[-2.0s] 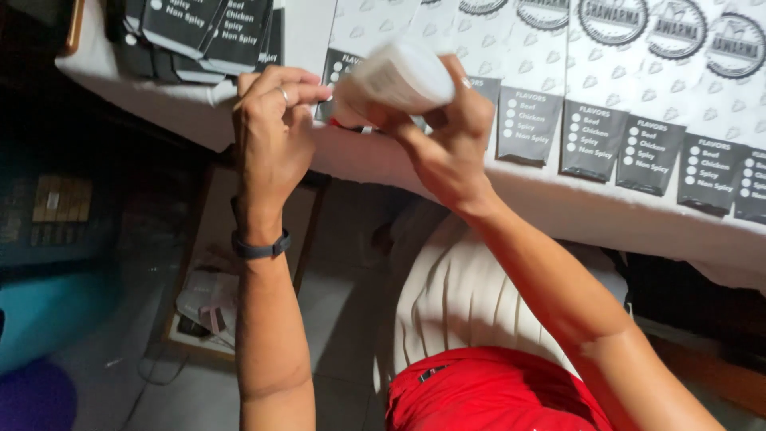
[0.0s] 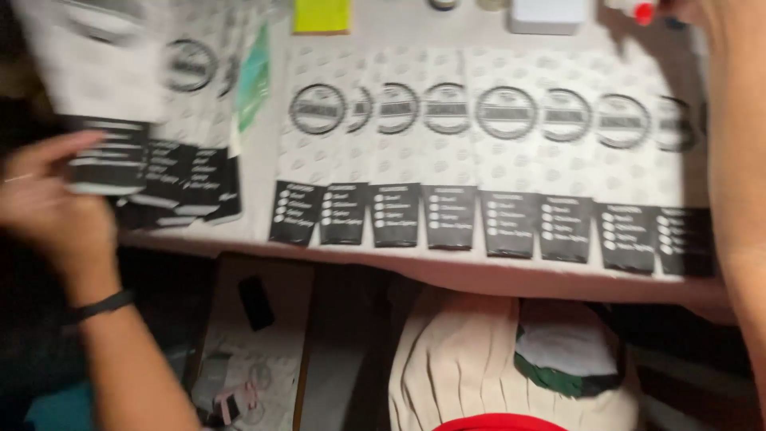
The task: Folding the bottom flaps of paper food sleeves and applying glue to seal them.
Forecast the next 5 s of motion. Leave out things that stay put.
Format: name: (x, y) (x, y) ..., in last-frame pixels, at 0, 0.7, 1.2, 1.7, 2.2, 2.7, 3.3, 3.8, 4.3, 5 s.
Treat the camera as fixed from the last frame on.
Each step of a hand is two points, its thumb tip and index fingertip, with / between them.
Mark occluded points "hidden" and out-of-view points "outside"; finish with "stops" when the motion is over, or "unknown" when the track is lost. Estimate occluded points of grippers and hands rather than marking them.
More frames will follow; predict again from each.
left hand: (80, 186)/(89, 172) (297, 156)/(310, 148) outside outside outside outside outside outside outside outside

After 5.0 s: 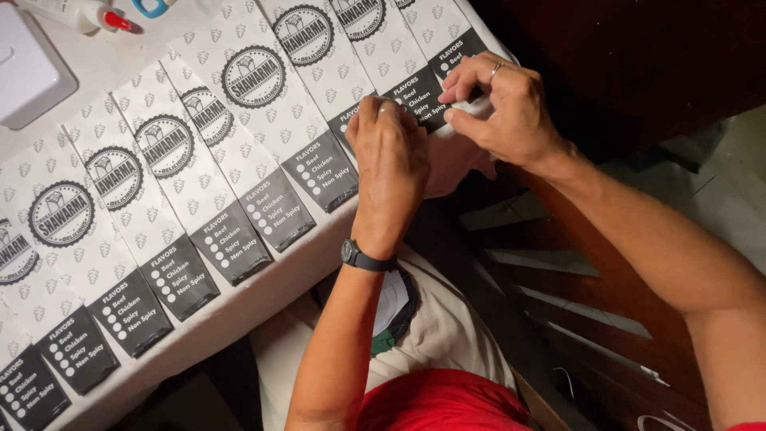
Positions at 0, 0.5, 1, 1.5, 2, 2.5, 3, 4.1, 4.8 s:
printed shawarma paper sleeve: (327, 72) (327, 72) (327, 72) (334, 79) (334, 79) (333, 75) (332, 83) (332, 91) (332, 91)
left hand: (412, 134)/(413, 124) (413, 124)/(409, 116) (393, 159)/(393, 142) (388, 173)/(374, 157) (372, 163)/(371, 168) (361, 171)/(361, 155) (356, 194)/(368, 154) (321, 204)/(311, 213) (324, 205)/(313, 201)
right hand: (447, 108)/(456, 103) (438, 107)/(448, 90) (450, 100)/(437, 98) (399, 158)/(397, 145) (400, 139)/(406, 145) (395, 134)/(401, 127) (407, 132)/(390, 133) (351, 181)/(360, 181) (346, 177)/(344, 176)

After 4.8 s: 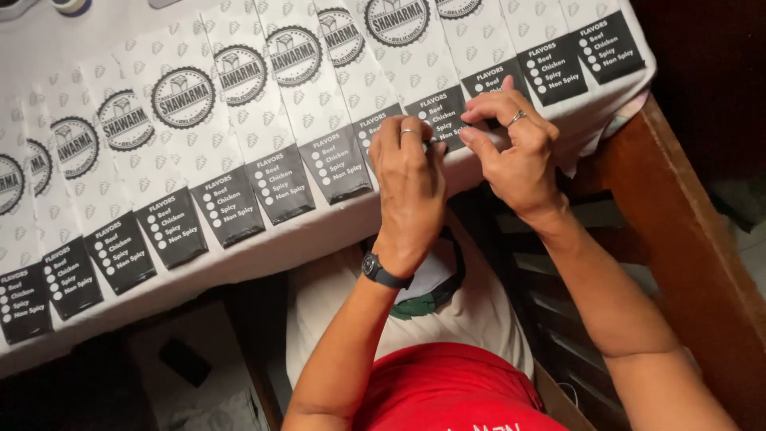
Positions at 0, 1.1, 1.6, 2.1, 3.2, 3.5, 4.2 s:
left hand: (433, 147)/(429, 139) (398, 184)/(391, 178) (392, 169)/(383, 178) (383, 177)/(378, 169) (339, 205)/(336, 198) (340, 207)/(339, 203) (327, 198)/(316, 189)
right hand: (465, 124)/(469, 120) (417, 168)/(416, 161) (410, 153)/(423, 156) (413, 146)/(418, 140) (366, 192)/(361, 185) (368, 192)/(369, 192) (351, 179)/(359, 164)

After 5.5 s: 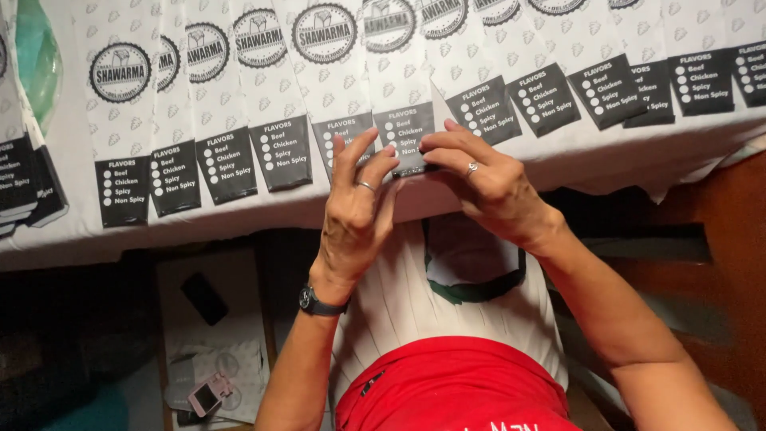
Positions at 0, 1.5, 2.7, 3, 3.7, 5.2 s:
printed shawarma paper sleeve: (269, 83) (269, 83) (269, 83) (269, 83) (269, 83) (326, 83)
printed shawarma paper sleeve: (332, 77) (332, 77) (337, 81) (340, 79) (340, 78) (418, 62)
printed shawarma paper sleeve: (396, 69) (400, 67) (467, 59) stops
left hand: (401, 176)/(395, 160) (405, 155)/(374, 131) (346, 187)/(344, 185) (349, 171)/(339, 176) (336, 169)/(334, 163) (326, 199)/(330, 191)
right hand: (431, 169)/(422, 158) (428, 155)/(430, 147) (376, 176)/(380, 177) (370, 163)/(384, 167) (374, 164)/(383, 157) (360, 182)/(353, 187)

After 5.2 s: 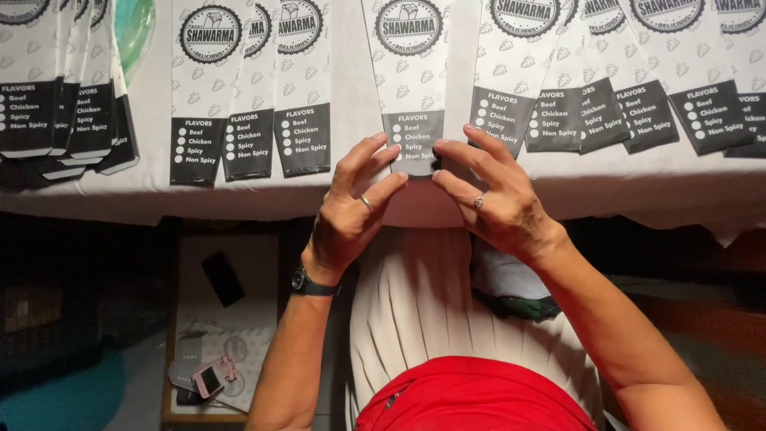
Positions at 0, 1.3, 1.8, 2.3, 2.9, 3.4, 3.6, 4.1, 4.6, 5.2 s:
grey and green cloth rag: (512, 278) (512, 278) (512, 278) (512, 278) (512, 278) (523, 275) (525, 268) (521, 269) (508, 287) (508, 287)
left hand: (401, 186)/(409, 178) (401, 158)/(370, 145) (383, 163)/(370, 144) (382, 159)/(364, 138) (457, 222)/(447, 217) (532, 259)/(521, 246) (505, 265)/(515, 257) (502, 272)/(502, 267) (495, 271)/(452, 265) (434, 211)/(409, 173)
right hand: (442, 172)/(434, 177) (437, 163)/(448, 157) (434, 159)/(439, 147) (439, 157)/(440, 148) (501, 178)/(508, 168) (533, 255)/(546, 254) (540, 262)/(548, 256) (532, 278)/(535, 262) (533, 261)/(553, 253) (460, 194)/(441, 178)

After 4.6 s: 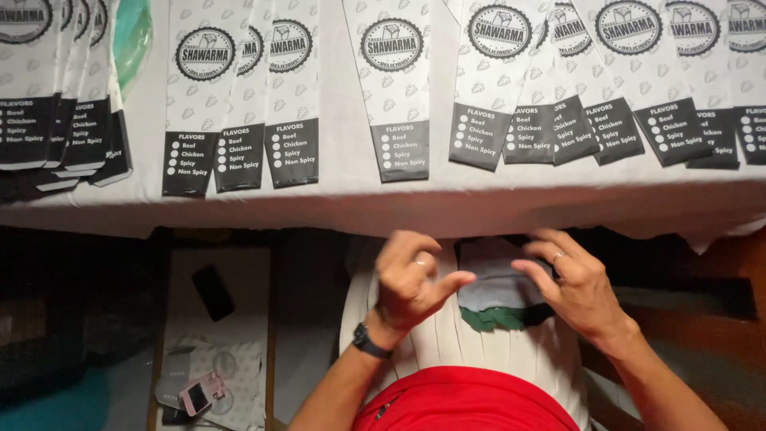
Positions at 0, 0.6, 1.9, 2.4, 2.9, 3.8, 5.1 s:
printed shawarma paper sleeve: (292, 86) (292, 86) (292, 86) (292, 86) (310, 81) (317, 88) (335, 89)
printed shawarma paper sleeve: (395, 87) (394, 88) (397, 81) (395, 83) (418, 76) stops
left hand: (476, 274)/(436, 269) (416, 216)/(391, 180) (376, 164)/(350, 140) (368, 169)/(366, 145) (406, 161)/(370, 127) (333, 196)/(307, 154) (335, 171)/(302, 165)
right hand: (515, 266)/(534, 257) (441, 199)/(421, 183) (415, 157)/(424, 141) (427, 163)/(415, 147) (433, 157)/(427, 127) (354, 188)/(338, 156) (355, 174)/(363, 176)

